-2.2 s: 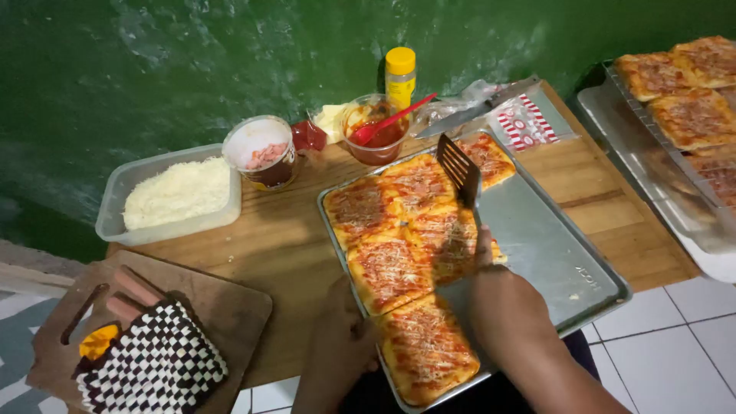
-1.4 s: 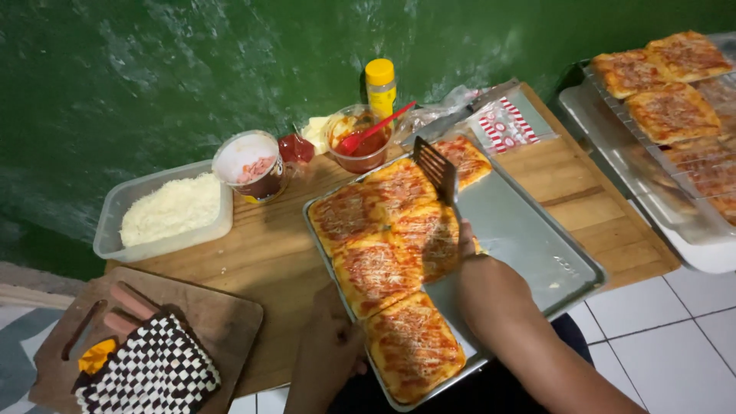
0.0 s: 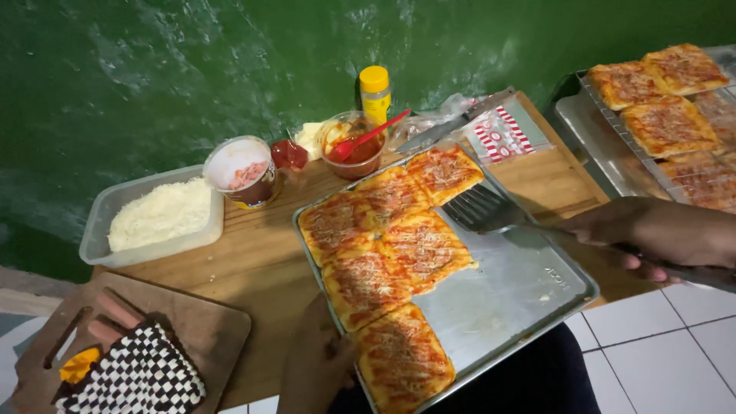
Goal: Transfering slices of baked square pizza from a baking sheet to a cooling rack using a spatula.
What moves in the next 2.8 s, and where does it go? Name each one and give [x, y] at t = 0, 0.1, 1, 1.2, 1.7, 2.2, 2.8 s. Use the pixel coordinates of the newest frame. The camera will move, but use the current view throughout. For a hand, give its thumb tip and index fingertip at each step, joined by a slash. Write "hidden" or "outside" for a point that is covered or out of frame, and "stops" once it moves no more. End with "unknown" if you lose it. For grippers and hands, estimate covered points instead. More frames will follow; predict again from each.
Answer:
black slotted spatula with metal handle: [515, 217] [513, 216] [494, 209] [494, 208] [487, 206] [487, 204] [538, 233]
square pizza slice: [445, 173] [445, 173] [447, 171] [447, 168] [449, 167] [449, 168] [499, 191]
right hand: [578, 233]/[567, 236] [572, 234]/[555, 235] [525, 229]/[510, 217] [528, 231]/[513, 218] [518, 231]/[502, 215] [526, 231]/[506, 217] [604, 274]/[579, 259]

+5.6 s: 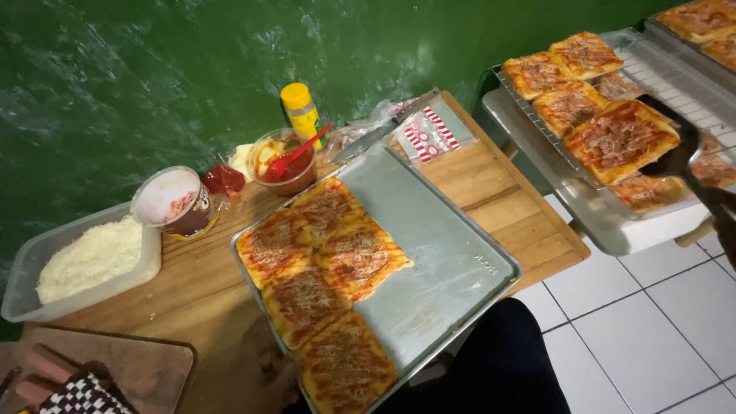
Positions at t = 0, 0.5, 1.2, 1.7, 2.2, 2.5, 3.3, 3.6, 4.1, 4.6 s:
black slotted spatula with metal handle: hidden hidden [437, 198] [402, 204] [396, 207] [398, 214] [394, 212] [410, 207] [388, 216] [420, 212]
metal baking sheet: [370, 274] [368, 278] [373, 285] [376, 290] [375, 285] [374, 292] [375, 285] [377, 285] [378, 283] [343, 257]
left hand: [298, 352]/[269, 315] [296, 356]/[278, 312] [295, 369]/[280, 319] [296, 371]/[278, 320] [296, 371]/[283, 327] [295, 377]/[277, 321] [297, 378]/[269, 327] [299, 378]/[273, 328] [303, 379]/[273, 325] [297, 382]/[276, 333]

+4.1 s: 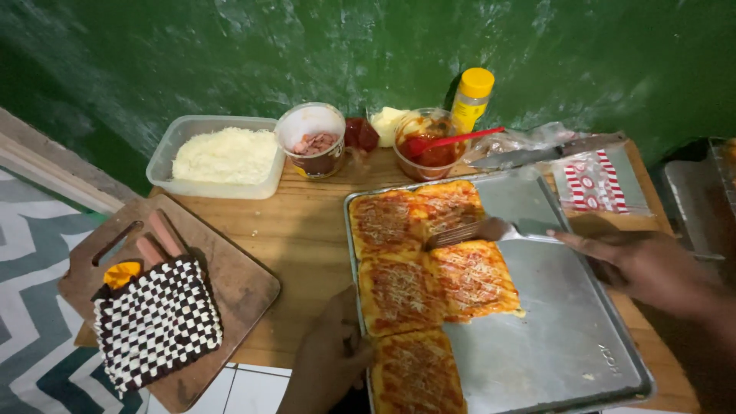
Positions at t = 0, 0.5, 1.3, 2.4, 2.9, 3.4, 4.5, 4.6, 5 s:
black slotted spatula with metal handle: [506, 231] [543, 243] [573, 317] [532, 338] [521, 332] [511, 322] [513, 318] [526, 327] [522, 293]
metal baking sheet: [483, 296] [464, 254] [502, 299] [508, 299] [503, 294] stops
square pizza slice: [474, 281] [474, 281] [487, 276] [511, 273] stops
left hand: [370, 347]/[360, 281] [370, 348]/[365, 291] [426, 387]/[401, 312] [452, 406]/[457, 411] [453, 399]/[456, 413] [452, 400]/outside [452, 395]/[455, 405] stops
right hand: [595, 284]/[549, 233] [628, 307]/[601, 255] outside/[621, 400] outside outside/[560, 413] outside/[552, 388] outside/[558, 390] outside/[573, 403] outside/[571, 368]

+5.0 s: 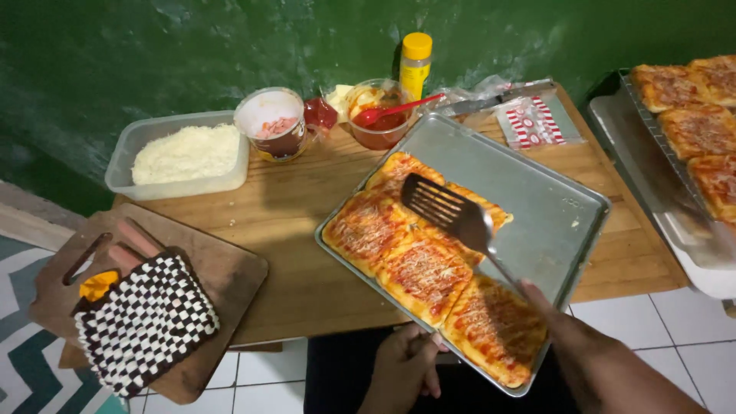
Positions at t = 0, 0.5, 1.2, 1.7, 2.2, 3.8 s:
black slotted spatula with metal handle: [481, 238] [433, 220] [419, 219] [419, 226] [413, 213] [549, 239]
square pizza slice: [474, 216] [474, 216] [474, 216] [474, 216] [474, 216] [455, 232]
left hand: [437, 338]/[444, 350] [438, 338]/[444, 349] [442, 342]/[445, 350] [436, 338]/[444, 336] [434, 336]/[440, 334] [420, 342]/[425, 356]
right hand: [561, 359]/[529, 291] [518, 339]/[473, 262] [466, 332]/[453, 253] [485, 335]/[458, 259] [477, 310]/[449, 240] [658, 244]/[631, 233]

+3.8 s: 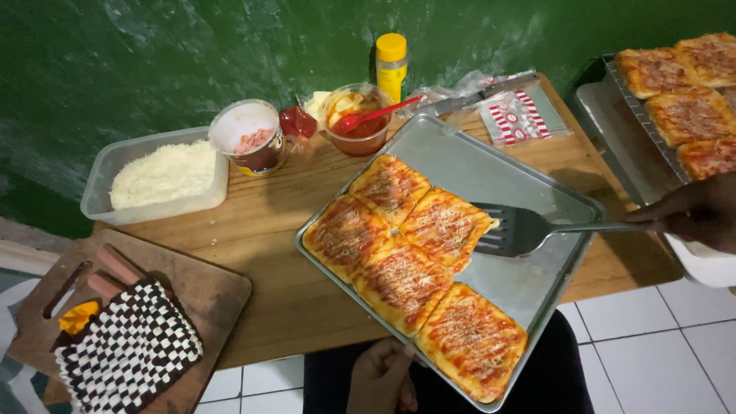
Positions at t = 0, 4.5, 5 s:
metal baking sheet: [453, 248] [432, 256] [431, 254]
square pizza slice: [446, 228] outside outside
left hand: [412, 347]/[418, 361] [387, 359]/[392, 348] [385, 361]/[393, 347]

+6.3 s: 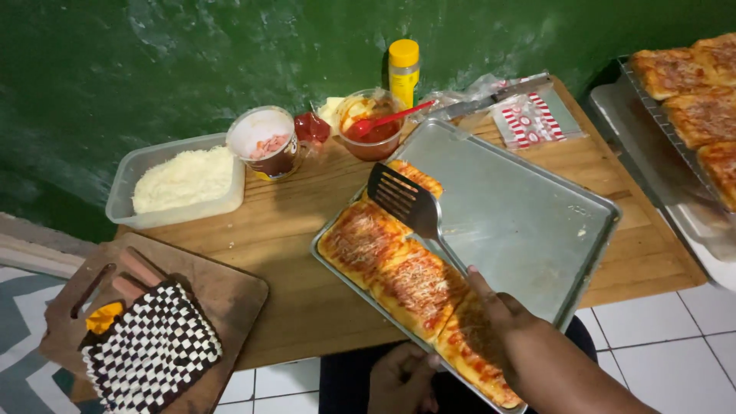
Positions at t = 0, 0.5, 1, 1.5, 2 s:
black slotted spatula with metal handle: [431, 228] [431, 235] [417, 235] [441, 241] [532, 233]
right hand: [525, 351]/[475, 273] [516, 356]/[473, 283] [495, 360]/[459, 281] [518, 339]/[478, 273] [666, 292]/[625, 262]

